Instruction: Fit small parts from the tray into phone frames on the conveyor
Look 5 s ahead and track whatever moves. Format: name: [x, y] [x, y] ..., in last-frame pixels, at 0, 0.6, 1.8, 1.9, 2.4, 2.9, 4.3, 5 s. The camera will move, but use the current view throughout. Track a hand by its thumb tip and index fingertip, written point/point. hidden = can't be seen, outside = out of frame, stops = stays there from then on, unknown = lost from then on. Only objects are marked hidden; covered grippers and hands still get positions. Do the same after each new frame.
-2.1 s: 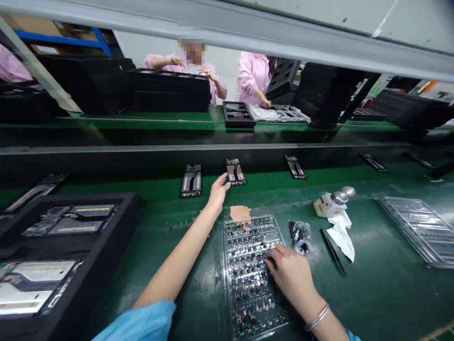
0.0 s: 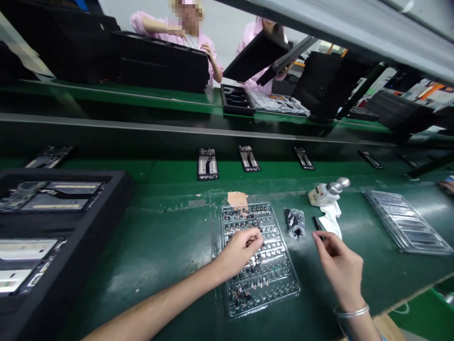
black phone frame: [207, 163] [207, 163] [220, 160] [222, 160] [235, 200] [288, 282] [282, 290] [267, 294]
tiny black camera module: [262, 243] [263, 242] [223, 189] [223, 189] [230, 194] [260, 237] hidden hidden
left hand: [264, 241]/[260, 251] [264, 238]/[262, 247] [225, 184]/[225, 193] [224, 184]/[224, 193] [231, 190]/[231, 199] [257, 238]/[259, 245] [277, 258]/[268, 246] [268, 250]/[264, 247]
right hand: [316, 236]/[315, 236] [297, 237]/[295, 236] [219, 170]/[225, 165] [219, 169]/[223, 164] [252, 227]/[256, 200] [282, 241]/[274, 233] [272, 242]/[276, 249] [270, 246]/[276, 256]

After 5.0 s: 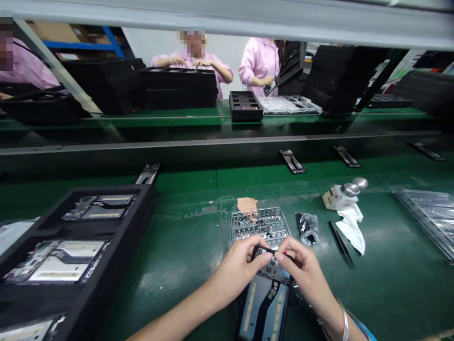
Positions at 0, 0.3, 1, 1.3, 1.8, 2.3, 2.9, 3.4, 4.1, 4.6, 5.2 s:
black phone frame: [265, 298] [273, 260] [268, 272] [266, 270] [274, 272] [253, 208] [233, 169] stops
tiny black camera module: hidden hidden hidden hidden hidden hidden [269, 249] [265, 251] [268, 261] stops
left hand: [273, 256]/[269, 252] [280, 285]/[285, 237] [248, 256]/[293, 277] [248, 254]/[292, 275] [265, 248]/[297, 282] [238, 209]/[241, 203] [240, 200]/[242, 196] [269, 249]/[258, 258] [273, 260]/[265, 269] stops
right hand: [276, 251]/[282, 262] [300, 232]/[295, 240] [300, 247]/[293, 238] [298, 245]/[291, 237] [309, 239]/[305, 252] [293, 232]/[288, 229] [273, 250]/[271, 254] [266, 252]/[270, 258] [315, 240]/[317, 240] stops

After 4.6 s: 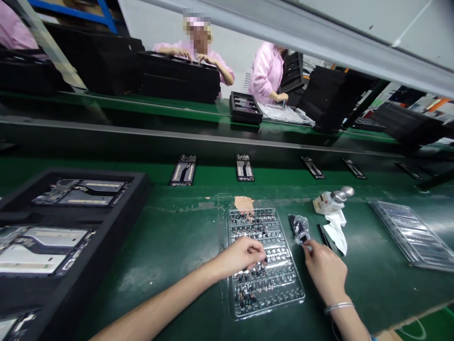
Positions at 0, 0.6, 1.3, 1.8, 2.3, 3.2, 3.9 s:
black phone frame: [184, 170] [184, 170] [184, 170] [184, 170] [197, 162] [258, 261] [301, 274]
tiny black camera module: [265, 260] [265, 259] [268, 255] [244, 213] [236, 207] [253, 223] [266, 239]
left hand: [271, 256]/[263, 267] [271, 255]/[265, 265] [272, 250]/[267, 264] [243, 209]/[244, 218] [231, 198]/[235, 210] [258, 222]/[253, 232] [258, 240]/[265, 242]
right hand: [307, 245]/[306, 246] [306, 243]/[307, 244] [278, 268]/[269, 258] [232, 191]/[234, 180] [209, 170]/[215, 165] [280, 243]/[283, 216] [282, 255]/[271, 250]

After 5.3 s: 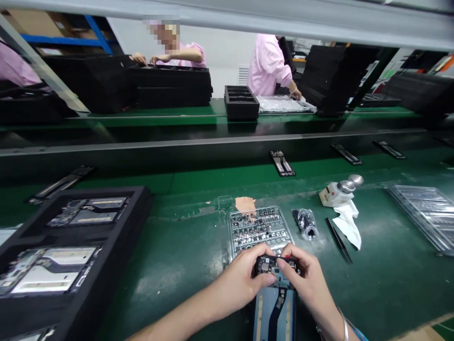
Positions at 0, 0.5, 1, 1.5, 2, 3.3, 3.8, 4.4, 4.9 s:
black phone frame: [274, 303] [263, 308] [263, 261] [272, 277] [276, 276] [241, 165] stops
left hand: [276, 277]/[277, 265] [274, 266]/[272, 272] [275, 293]/[284, 241] unknown
right hand: [277, 257]/[285, 270] [273, 261]/[281, 274] [294, 243]/[290, 245] [300, 253]/[298, 266] [308, 245]/[301, 251] [271, 245]/[266, 250] [273, 247]/[269, 248] [269, 252]/[268, 253] [282, 252]/[278, 256]

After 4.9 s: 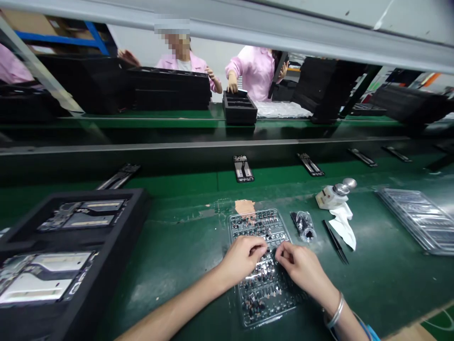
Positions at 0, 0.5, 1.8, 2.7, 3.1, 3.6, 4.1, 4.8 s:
right hand: [282, 254]/[279, 258] [316, 240]/[314, 239] [275, 259]/[275, 259] [280, 266]/[273, 260] [279, 261]/[278, 257] [276, 260]/[275, 257] [275, 260]/[274, 255] [270, 263]/[273, 258]

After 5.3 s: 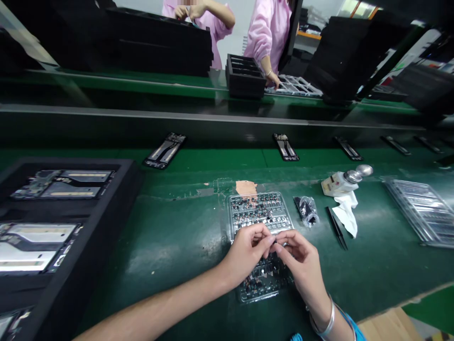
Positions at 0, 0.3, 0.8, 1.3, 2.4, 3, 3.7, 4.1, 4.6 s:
white wiping cloth: [346, 213] [346, 213] [346, 213] [346, 213] [346, 213] [363, 213] [363, 183] [340, 203] [295, 247]
left hand: [277, 237]/[274, 247] [275, 234]/[271, 246] [275, 233]/[273, 246] [275, 231]/[272, 243] [274, 230]/[271, 241] [274, 231]/[267, 241] [276, 230]/[269, 240] [278, 227]/[271, 238] [279, 230]/[273, 242]
right hand: [274, 244]/[274, 240] [276, 249]/[273, 244] [278, 243]/[277, 242] [279, 249]/[273, 243] [313, 233]/[311, 225] [373, 221]/[373, 222] [357, 179]/[356, 179] [335, 206]/[330, 193] [294, 249]/[281, 237]

